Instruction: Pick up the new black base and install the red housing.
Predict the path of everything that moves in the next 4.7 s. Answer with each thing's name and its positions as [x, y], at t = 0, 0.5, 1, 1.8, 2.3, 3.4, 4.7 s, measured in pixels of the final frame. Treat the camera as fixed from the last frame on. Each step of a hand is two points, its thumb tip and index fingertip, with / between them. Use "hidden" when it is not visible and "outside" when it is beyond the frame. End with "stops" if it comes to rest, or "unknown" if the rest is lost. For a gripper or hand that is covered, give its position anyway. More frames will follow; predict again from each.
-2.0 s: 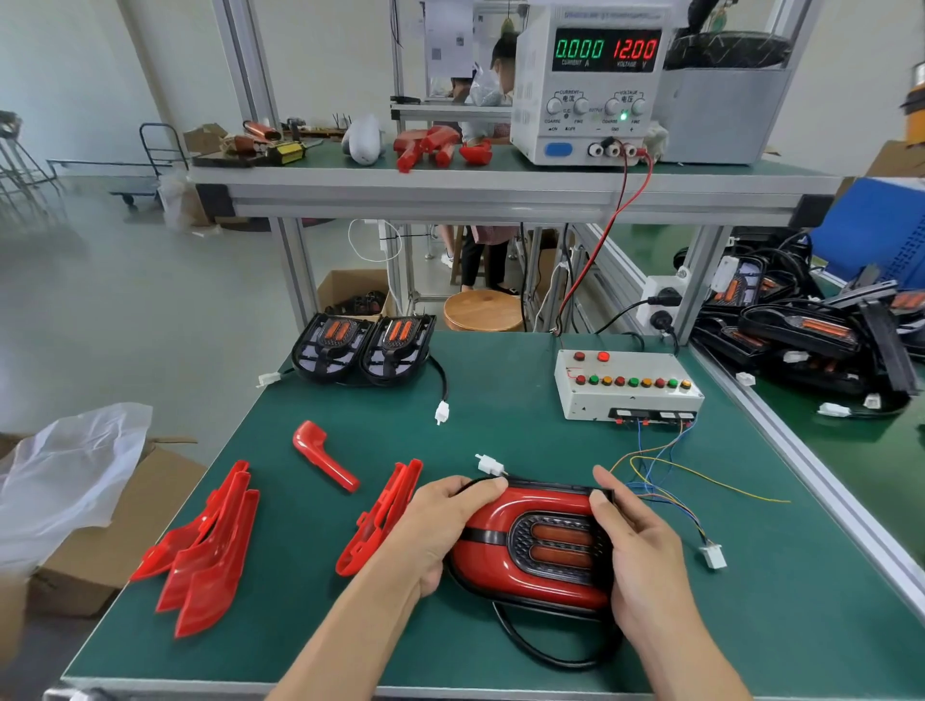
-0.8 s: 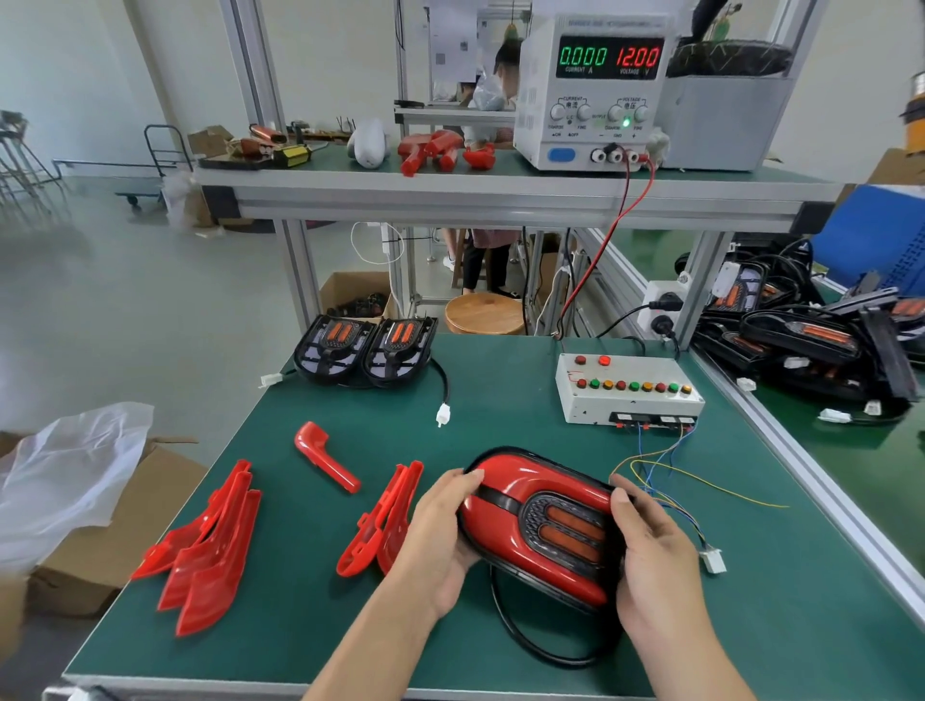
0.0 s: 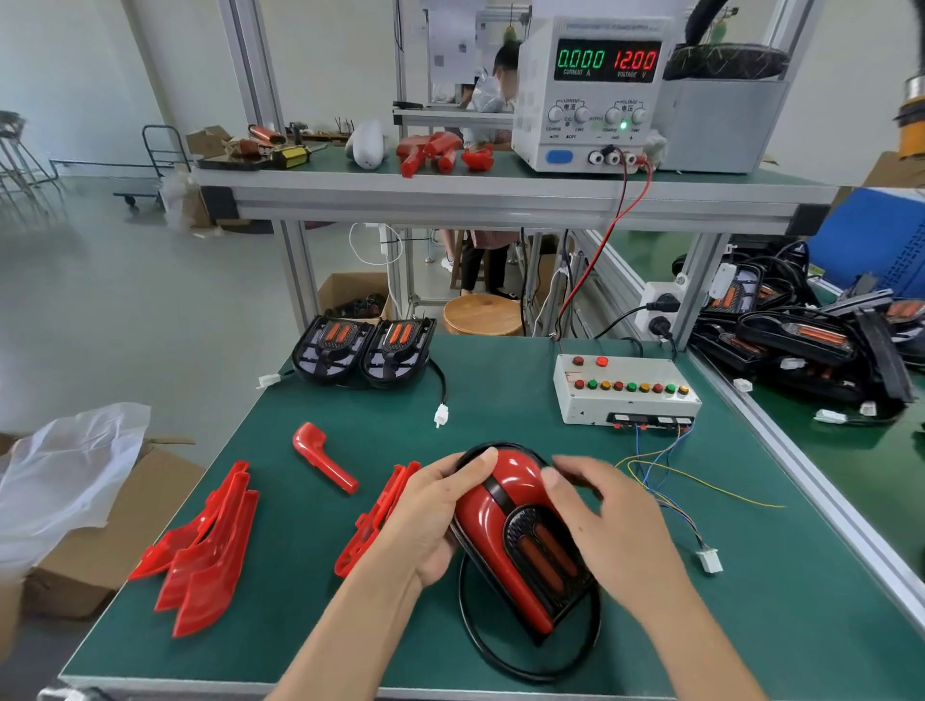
red and black tail light with cable: [523, 538] [533, 537] [529, 537] [523, 530] [523, 535] [544, 527] [515, 507]
left hand: [499, 454]/[510, 458] [500, 451]/[515, 447] [509, 456]/[513, 452] [485, 458]/[493, 464] [480, 461]/[493, 468] [479, 443]/[474, 440] [484, 477]/[486, 470]
right hand: [545, 475]/[543, 465] [502, 441]/[497, 460] [508, 437]/[506, 461] [572, 514]/[548, 486] [585, 524]/[561, 501] [593, 557]/[587, 535] [609, 529]/[607, 538]

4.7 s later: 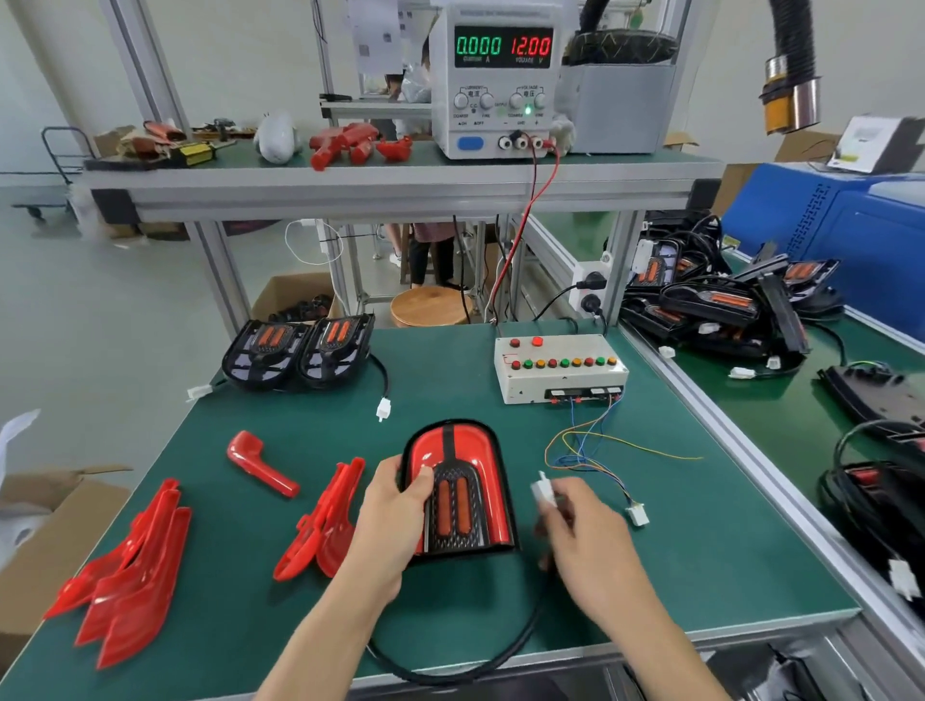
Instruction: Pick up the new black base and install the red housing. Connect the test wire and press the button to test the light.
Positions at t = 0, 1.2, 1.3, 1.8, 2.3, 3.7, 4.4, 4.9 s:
red and black tail light with cable: [455, 489] [478, 514] stops
multicolored test wires with white connector: [585, 457] [590, 454] [591, 453] [593, 446] [589, 444] [600, 433] [584, 442] [590, 442]
left hand: [422, 464]/[424, 456] [640, 503]/[626, 507] [642, 496]/[639, 508] [638, 488]/[640, 501] [627, 475]/[617, 507] [649, 482]/[654, 486] [612, 490]/[628, 490] [452, 456]/[444, 448]
right hand: [542, 497]/[541, 507] [666, 507]/[661, 513] [661, 508]/[660, 509] [657, 515]/[653, 501] [647, 517]/[646, 500] [644, 488]/[636, 499] [624, 487]/[617, 501] [556, 501]/[554, 519]

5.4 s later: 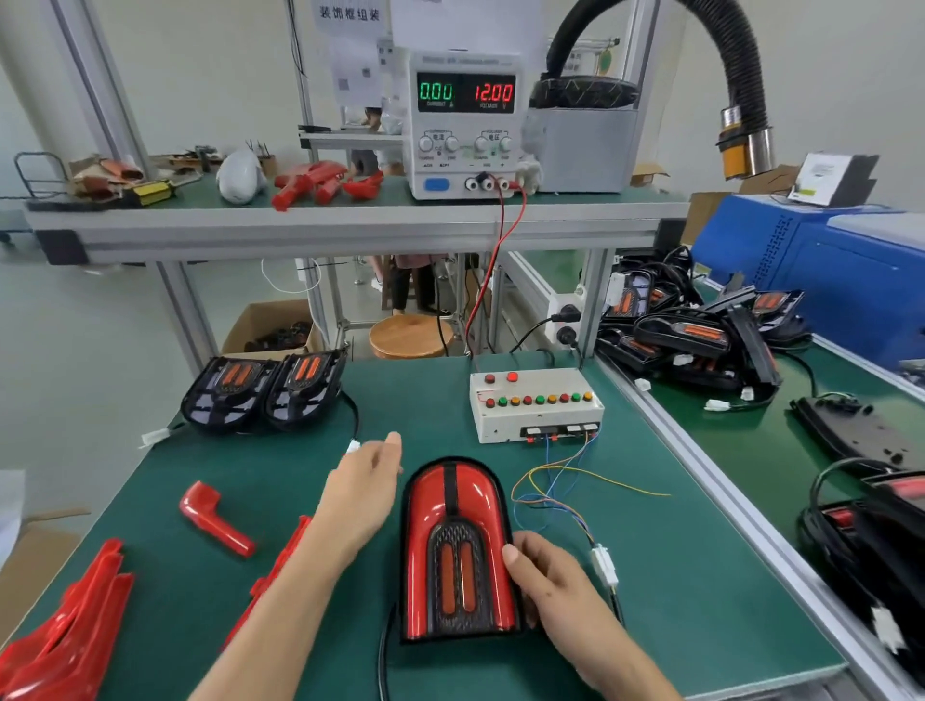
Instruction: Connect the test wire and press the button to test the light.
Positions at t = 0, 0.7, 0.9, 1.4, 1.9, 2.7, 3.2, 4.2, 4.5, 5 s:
red and black tail light with cable: [457, 549] [493, 514] [500, 506] [519, 499] [527, 495] [541, 493] [540, 493] [540, 492] [538, 491] [517, 497]
left hand: [391, 437]/[404, 471] [448, 416]/[496, 397] [459, 422]/[499, 397] [478, 427]/[499, 402] [476, 430]/[498, 406] [490, 430]/[517, 392] [490, 425]/[518, 393] [557, 413]/[576, 391] [553, 419]/[575, 390] [542, 388]/[549, 386]
right hand: [501, 547]/[496, 572] [533, 537]/[517, 531] [541, 527]/[524, 520] [565, 522]/[542, 512] [568, 523]/[546, 509] [576, 523]/[549, 525] [576, 521]/[553, 528] [571, 525]/[545, 517] [575, 526]/[550, 517] [554, 527]/[539, 518]

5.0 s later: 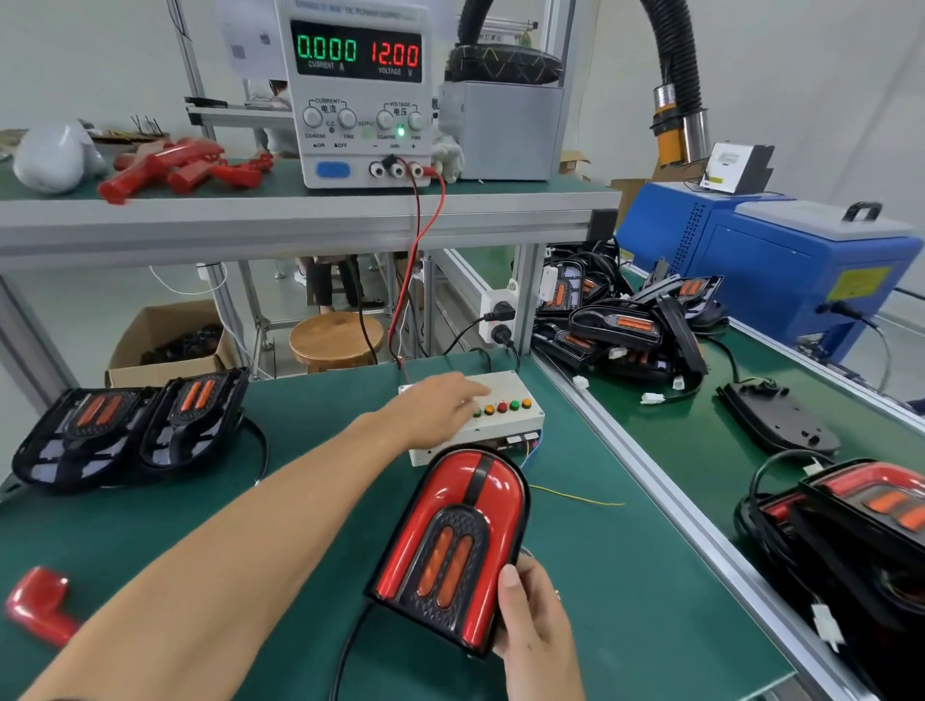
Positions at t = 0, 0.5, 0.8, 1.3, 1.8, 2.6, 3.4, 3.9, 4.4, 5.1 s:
red and black tail light with cable: [452, 548] [442, 537] [417, 517] [432, 509] [448, 506] [508, 505] [507, 501] [511, 501] [511, 500] [435, 553]
multicolored test wires with white connector: [543, 490] [543, 490] [543, 490] [586, 516] [583, 526] stops
left hand: [477, 402]/[485, 397] [407, 469]/[445, 517] [367, 472]/[413, 513] [376, 465]/[420, 501] [394, 464]/[434, 497] [473, 413]/[498, 392] [493, 421]/[517, 399] [490, 421]/[516, 400] [481, 434]/[512, 383] [373, 546]/[399, 557]
right hand: [497, 576]/[480, 561] [492, 558]/[464, 545] [517, 569]/[533, 535] [644, 536]/[653, 556] [609, 537]/[631, 497] [542, 535]/[521, 534] [547, 533]/[522, 531] [550, 528]/[521, 537] [551, 530]/[519, 533] [503, 556]/[499, 611]

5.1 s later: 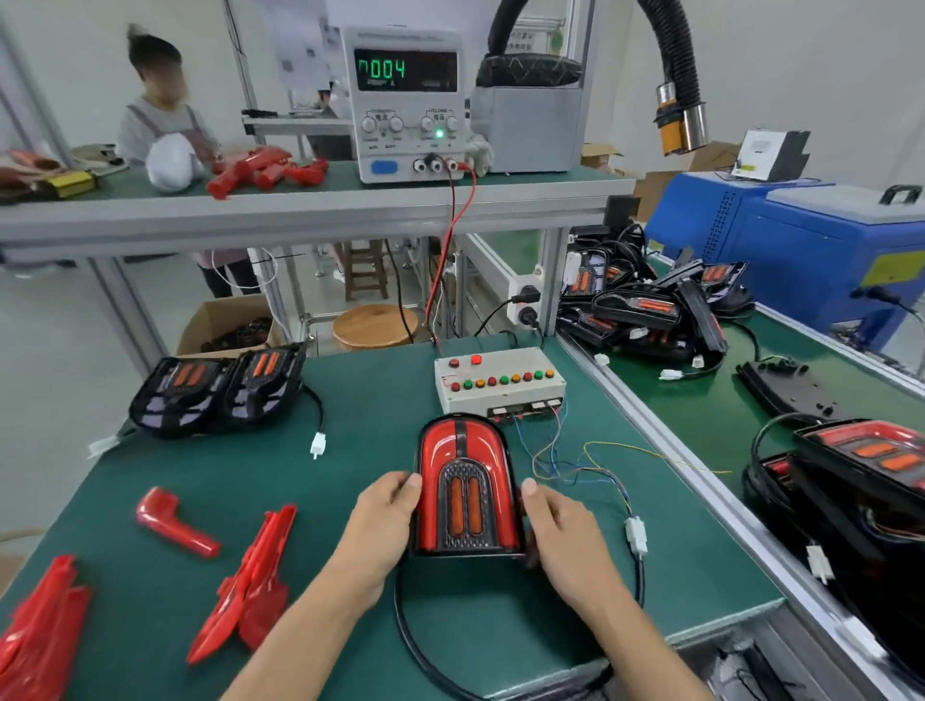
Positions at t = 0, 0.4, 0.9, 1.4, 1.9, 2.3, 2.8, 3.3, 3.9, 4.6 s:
red and black tail light with cable: [467, 487] [435, 509] [435, 513] [424, 515] [424, 515] [424, 515] [422, 514] [416, 514] [414, 527] [410, 478]
multicolored test wires with white connector: [575, 467] [575, 467] [558, 472] [535, 458] [521, 468] stops
left hand: [415, 476]/[437, 486] [382, 497]/[389, 542] [412, 472]/[410, 484] [569, 505]/[599, 521] [548, 503]/[590, 527] [389, 511]/[386, 527] [382, 499]/[364, 527] [370, 498]/[368, 510] [378, 526]/[405, 539] [360, 482]/[388, 489]
right hand: [523, 483]/[520, 529] [610, 531]/[641, 534] [597, 533]/[613, 545] [564, 518]/[575, 537] [547, 532]/[564, 546] [535, 495]/[532, 487] [498, 505]/[488, 528] [501, 584]/[523, 524] [470, 602]/[416, 575] [489, 596]/[526, 529]

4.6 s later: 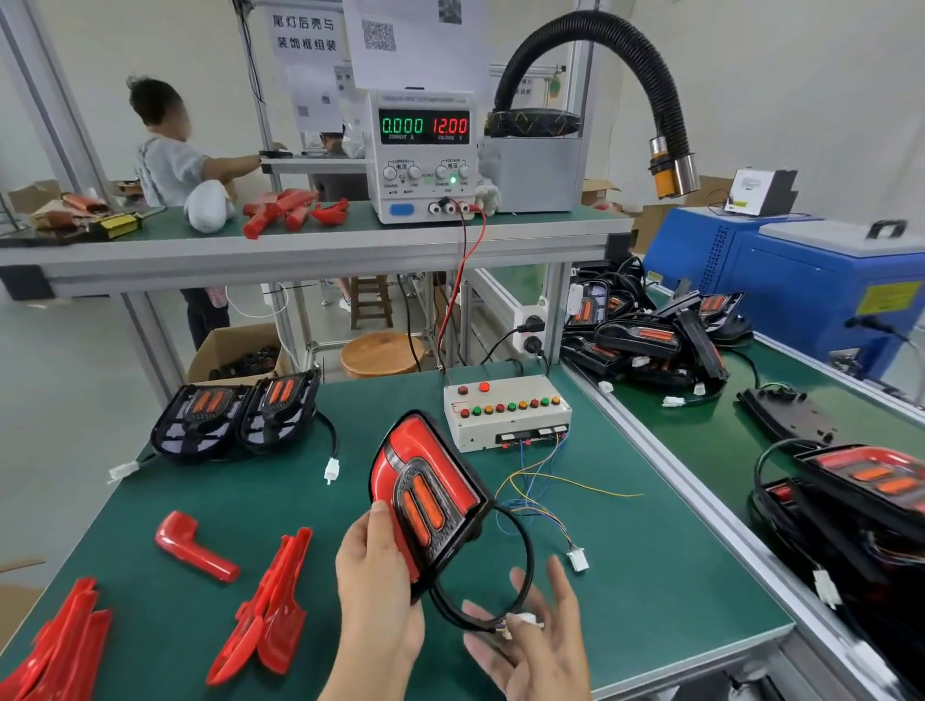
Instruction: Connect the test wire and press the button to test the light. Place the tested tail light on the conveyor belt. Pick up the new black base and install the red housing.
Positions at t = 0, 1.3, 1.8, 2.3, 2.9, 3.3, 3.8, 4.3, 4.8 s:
red and black tail light with cable: [426, 500] outside outside outside outside outside outside outside hidden
left hand: [378, 504]/[405, 510] [821, 499]/[840, 480] outside outside outside outside outside [818, 498]/[851, 515] [443, 486]/[458, 501]
right hand: [503, 618]/[538, 551] outside outside outside outside outside outside [866, 527]/[869, 493] [460, 493]/[460, 475]

